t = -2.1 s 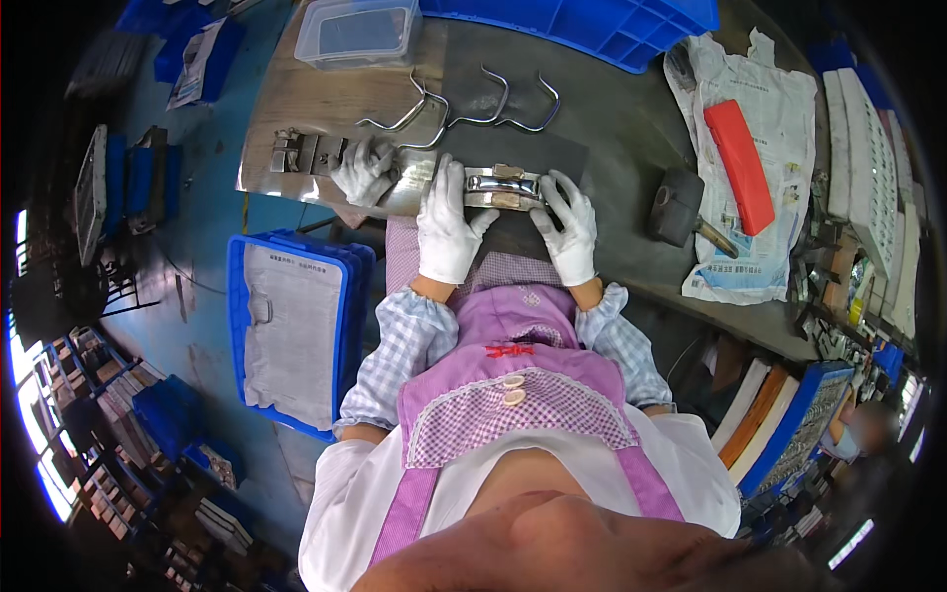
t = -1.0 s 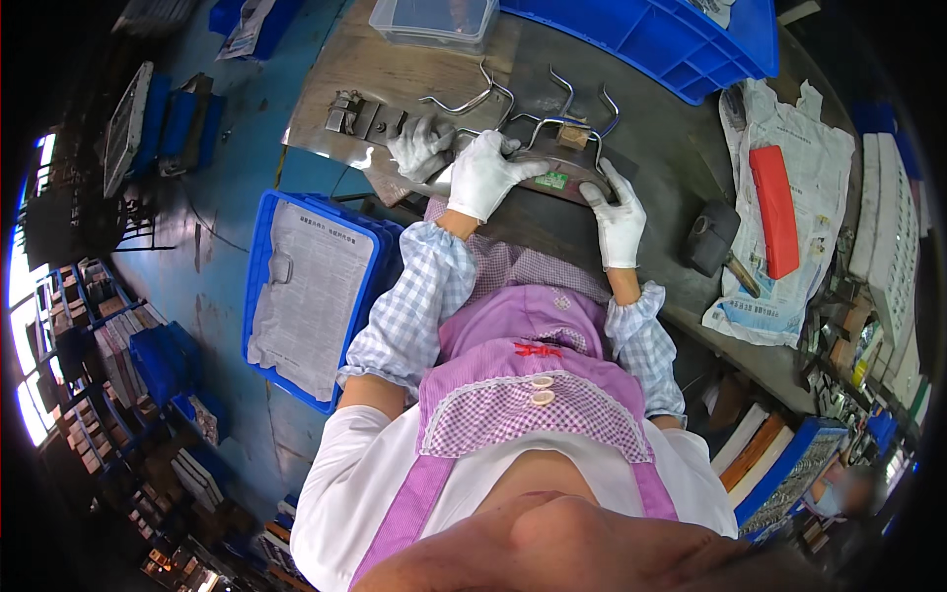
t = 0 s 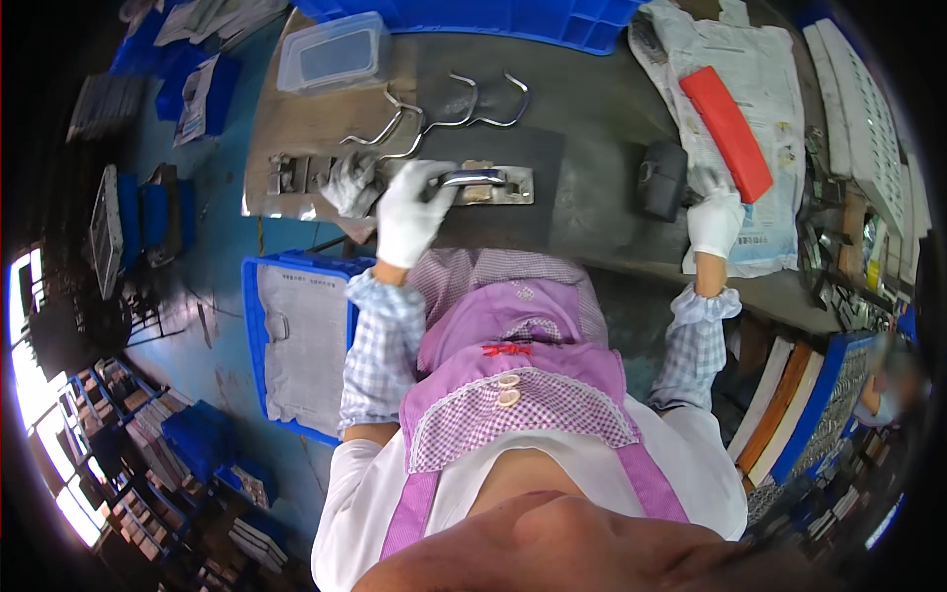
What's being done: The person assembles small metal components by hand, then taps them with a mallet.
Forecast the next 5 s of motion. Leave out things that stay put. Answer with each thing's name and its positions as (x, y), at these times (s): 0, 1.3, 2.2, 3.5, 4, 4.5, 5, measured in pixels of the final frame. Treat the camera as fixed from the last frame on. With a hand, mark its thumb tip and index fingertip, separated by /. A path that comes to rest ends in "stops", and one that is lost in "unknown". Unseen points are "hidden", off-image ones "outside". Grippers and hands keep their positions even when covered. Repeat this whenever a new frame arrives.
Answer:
black rubber mallet: (666, 182) (618, 171) stops
metal jig block: (491, 186) (491, 186) (484, 185) (491, 172) (482, 179) (471, 186) (471, 186)
chrome bent handle: (473, 178) (509, 229) (480, 172) (486, 129) (463, 181) (353, 142) (298, 242)
chrome bent handle: (392, 123) (392, 123) (392, 123) (392, 123) (392, 123) (387, 103) (292, 218)
chrome bent handle: (522, 108) (522, 108) (522, 108) (522, 108) (522, 108) (503, 99) (485, 89)
left hand: (451, 186)/(448, 165) (481, 240)/(475, 221) (463, 201)/(427, 172) (474, 179)/(437, 166) (469, 199)/(454, 169) (393, 118)/(387, 115) (307, 256)/(308, 243)
right hand: (704, 198)/(700, 169) (534, 235)/(528, 211) (513, 206)/(521, 174) (515, 186)/(530, 155) (499, 179)/(474, 153) (516, 123)/(507, 119) (508, 98)/(484, 91)

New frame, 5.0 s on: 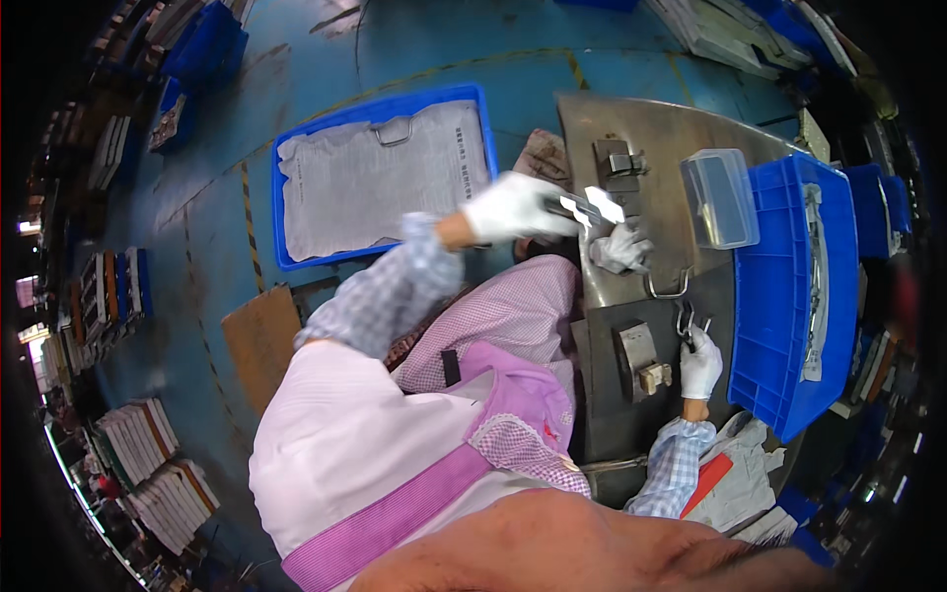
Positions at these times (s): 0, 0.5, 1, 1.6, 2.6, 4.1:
chrome bent handle: (577, 212) (482, 225) hidden hidden hidden hidden
chrome bent handle: (602, 204) (486, 216) hidden hidden hidden hidden
chrome bent handle: (684, 317) (728, 311) (532, 169) (465, 174) hidden hidden
chrome bent handle: (694, 329) (729, 335) (554, 185) (472, 178) hidden hidden
left hand: (573, 233)/(569, 216) (474, 232)/(469, 225) (470, 217)/(467, 217) (417, 222)/(419, 220) (450, 186)/(450, 187) (462, 186)/(463, 185)
right hand: (688, 345)/(692, 328) (716, 347)/(728, 339) (556, 206)/(560, 182) (463, 198)/(460, 199) (456, 212)/(454, 210) (507, 276)/(507, 257)

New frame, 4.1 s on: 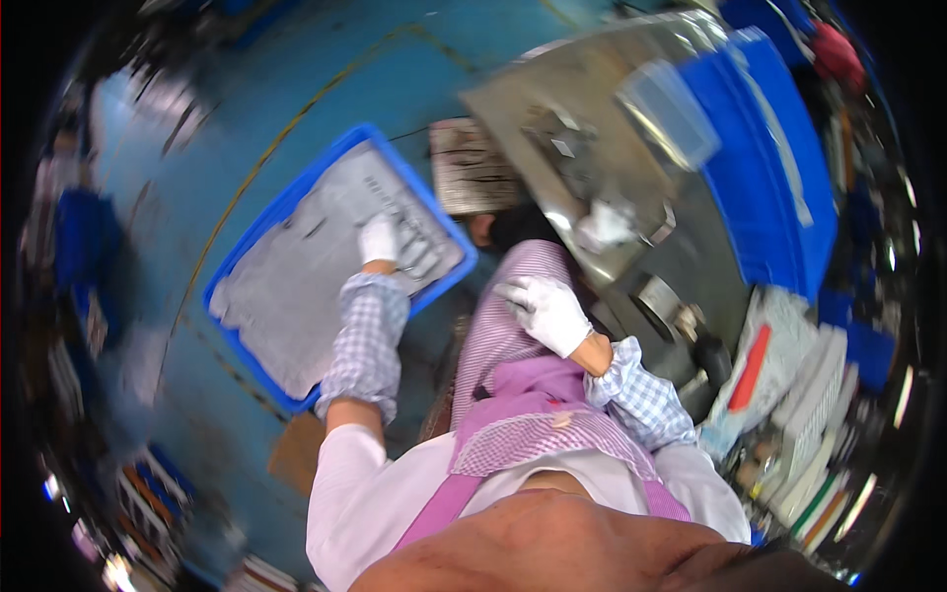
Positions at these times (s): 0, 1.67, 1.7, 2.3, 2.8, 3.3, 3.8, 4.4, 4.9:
chrome bent handle: (666, 226) (372, 217) (376, 214) hidden hidden hidden hidden hidden hidden
pair of chrome bent handles: hidden hidden hidden hidden hidden hidden hidden (743, 170) (840, 170)
left hand: (396, 224)/(396, 221) (369, 212)/(368, 211) (369, 211)/(367, 211) (441, 113)/(438, 110) (774, 129)/(781, 120) (725, 150)/(737, 131) (717, 145)/(726, 127) (734, 137)/(735, 122) (823, 173)/(824, 149)
right hand: (511, 307)/(500, 290) (626, 320)/(628, 306) (626, 320)/(628, 306) (623, 331)/(628, 315) (752, 342)/(751, 329) (758, 201)/(757, 168) (745, 191)/(749, 182) (744, 182)/(744, 173) (826, 206)/(827, 196)

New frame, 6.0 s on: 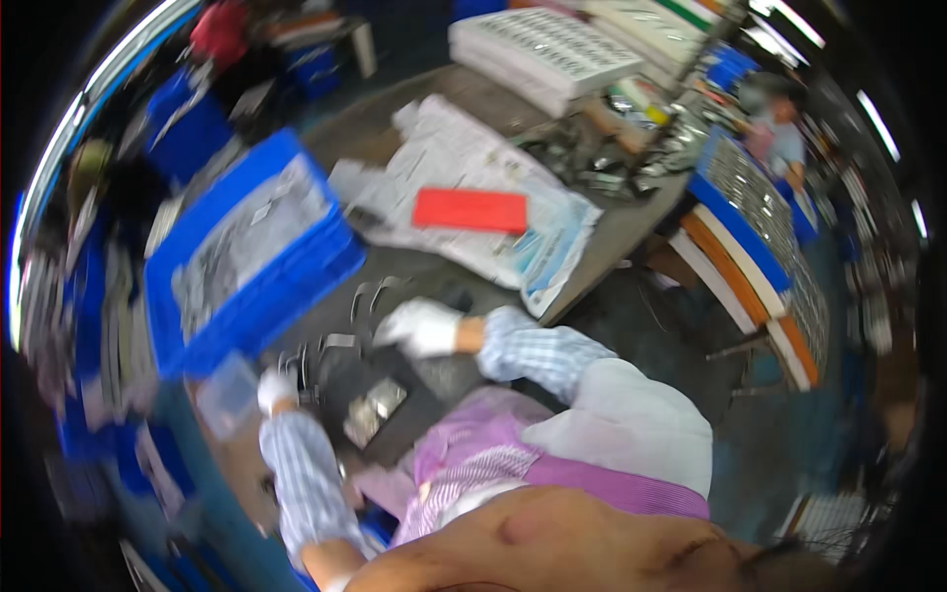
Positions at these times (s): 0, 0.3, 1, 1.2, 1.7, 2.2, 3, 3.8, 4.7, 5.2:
black rubber mallet: (448, 309) (448, 309) (390, 325) (406, 406) (411, 360) (411, 360) (411, 360) (411, 360) (440, 325) (466, 305)
metal jig block: (374, 411) (374, 411) (374, 411) (374, 411) (374, 411) (382, 402) (372, 391) (379, 403) stops
chrome bent handle: (290, 370) (290, 346) (393, 417) (386, 421) (405, 430) (375, 400) (342, 366) (369, 403) (452, 366) (445, 367)
chrome bent handle: hidden (298, 336) (282, 357) stops
left hand: (291, 366)/(282, 379) (289, 361)/(280, 363) (396, 421)/(390, 426) (397, 416)/(393, 425) (413, 431)/(406, 438) (389, 420)/(345, 416) (361, 400)/(341, 407) (374, 436)/(353, 436) (449, 364)/(444, 357) (445, 363)/(439, 364)
right hand: (403, 345)/(382, 343) (485, 330)/(489, 301) (414, 379)/(407, 366) (449, 398)/(449, 397) (422, 417)/(403, 406) (411, 380)/(400, 364) (386, 383)/(379, 356) (404, 395)/(384, 368) (466, 327)/(473, 339) (517, 306)/(507, 291)

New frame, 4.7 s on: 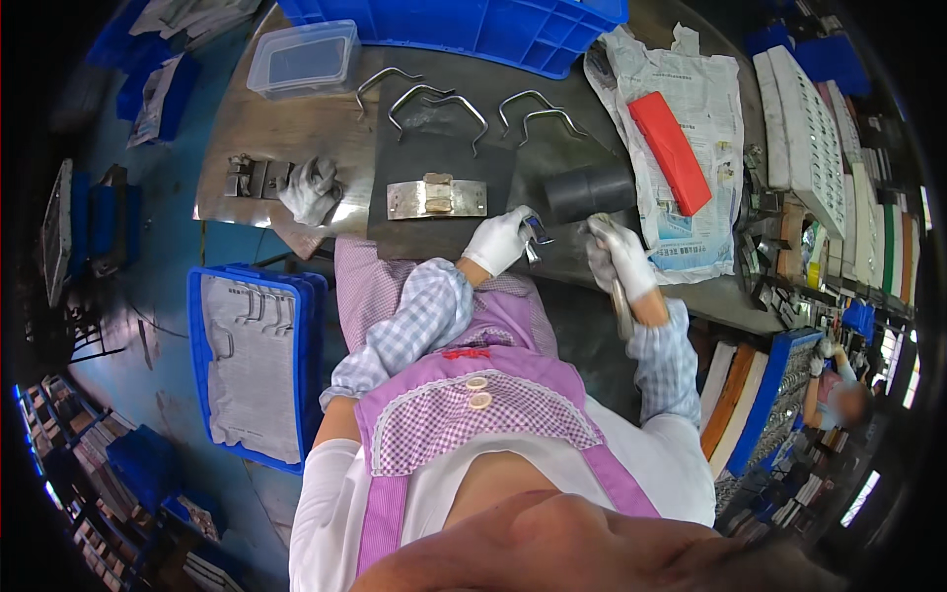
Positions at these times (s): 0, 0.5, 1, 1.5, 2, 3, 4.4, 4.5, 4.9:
black rubber mallet: (589, 197) (594, 202) (587, 195) (587, 195) (587, 195) (587, 195) (526, 240) (614, 237) (614, 209)
chrome bent handle: (534, 234) (534, 230) (436, 195) (434, 190) (437, 138) (390, 139) (342, 122) stops
chrome bent handle: (386, 73) (386, 73) (386, 73) (386, 73) (386, 73) (386, 73) (457, 233) (457, 237) (463, 221)
left hand: (529, 229)/(530, 218) (533, 226)/(523, 220) (393, 221)/(398, 215) (427, 220)/(390, 188) (426, 183)/(393, 174) (397, 156)/(377, 152) (446, 237)/(438, 235) (443, 240)/(432, 242) (431, 239)/(421, 224)
right hand: (594, 222)/(586, 236) (625, 249)/(631, 229) (469, 219)/(470, 200) (472, 216)/(479, 187) (461, 193)/(478, 161) (494, 181)/(493, 151) (557, 335)/(566, 307) (629, 248)/(628, 231) (483, 229)/(477, 207)

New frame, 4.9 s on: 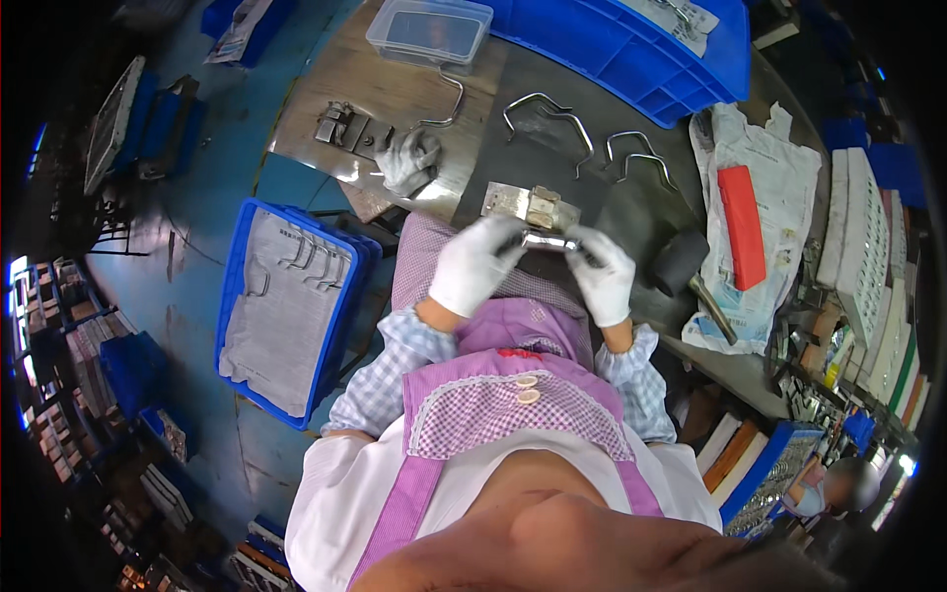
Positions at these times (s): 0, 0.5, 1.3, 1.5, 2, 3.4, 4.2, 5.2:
black rubber mallet: (681, 265) (681, 265) (681, 265) (681, 265) (681, 265) (670, 215) (677, 260) (677, 260)
chrome bent handle: (549, 241) (529, 209) (548, 150) (549, 150) (525, 204) (491, 114) stops
chrome bent handle: (530, 98) (530, 98) (530, 98) (530, 98) (530, 98) (534, 259) (547, 278) (532, 209)
left hand: (515, 250)/(510, 232) (511, 235)/(489, 182) (521, 195)/(489, 170) (525, 195)/(490, 171) (508, 225)/(487, 184) (520, 261)/(517, 252) (528, 280)/(527, 265) (513, 232)/(487, 178)
right hand: (565, 254)/(566, 232) (563, 236)/(575, 214) (553, 212)/(575, 188) (555, 210)/(577, 187) (549, 239)/(569, 211) (656, 263)/(659, 257) (555, 285)/(552, 262) (550, 245)/(568, 216)

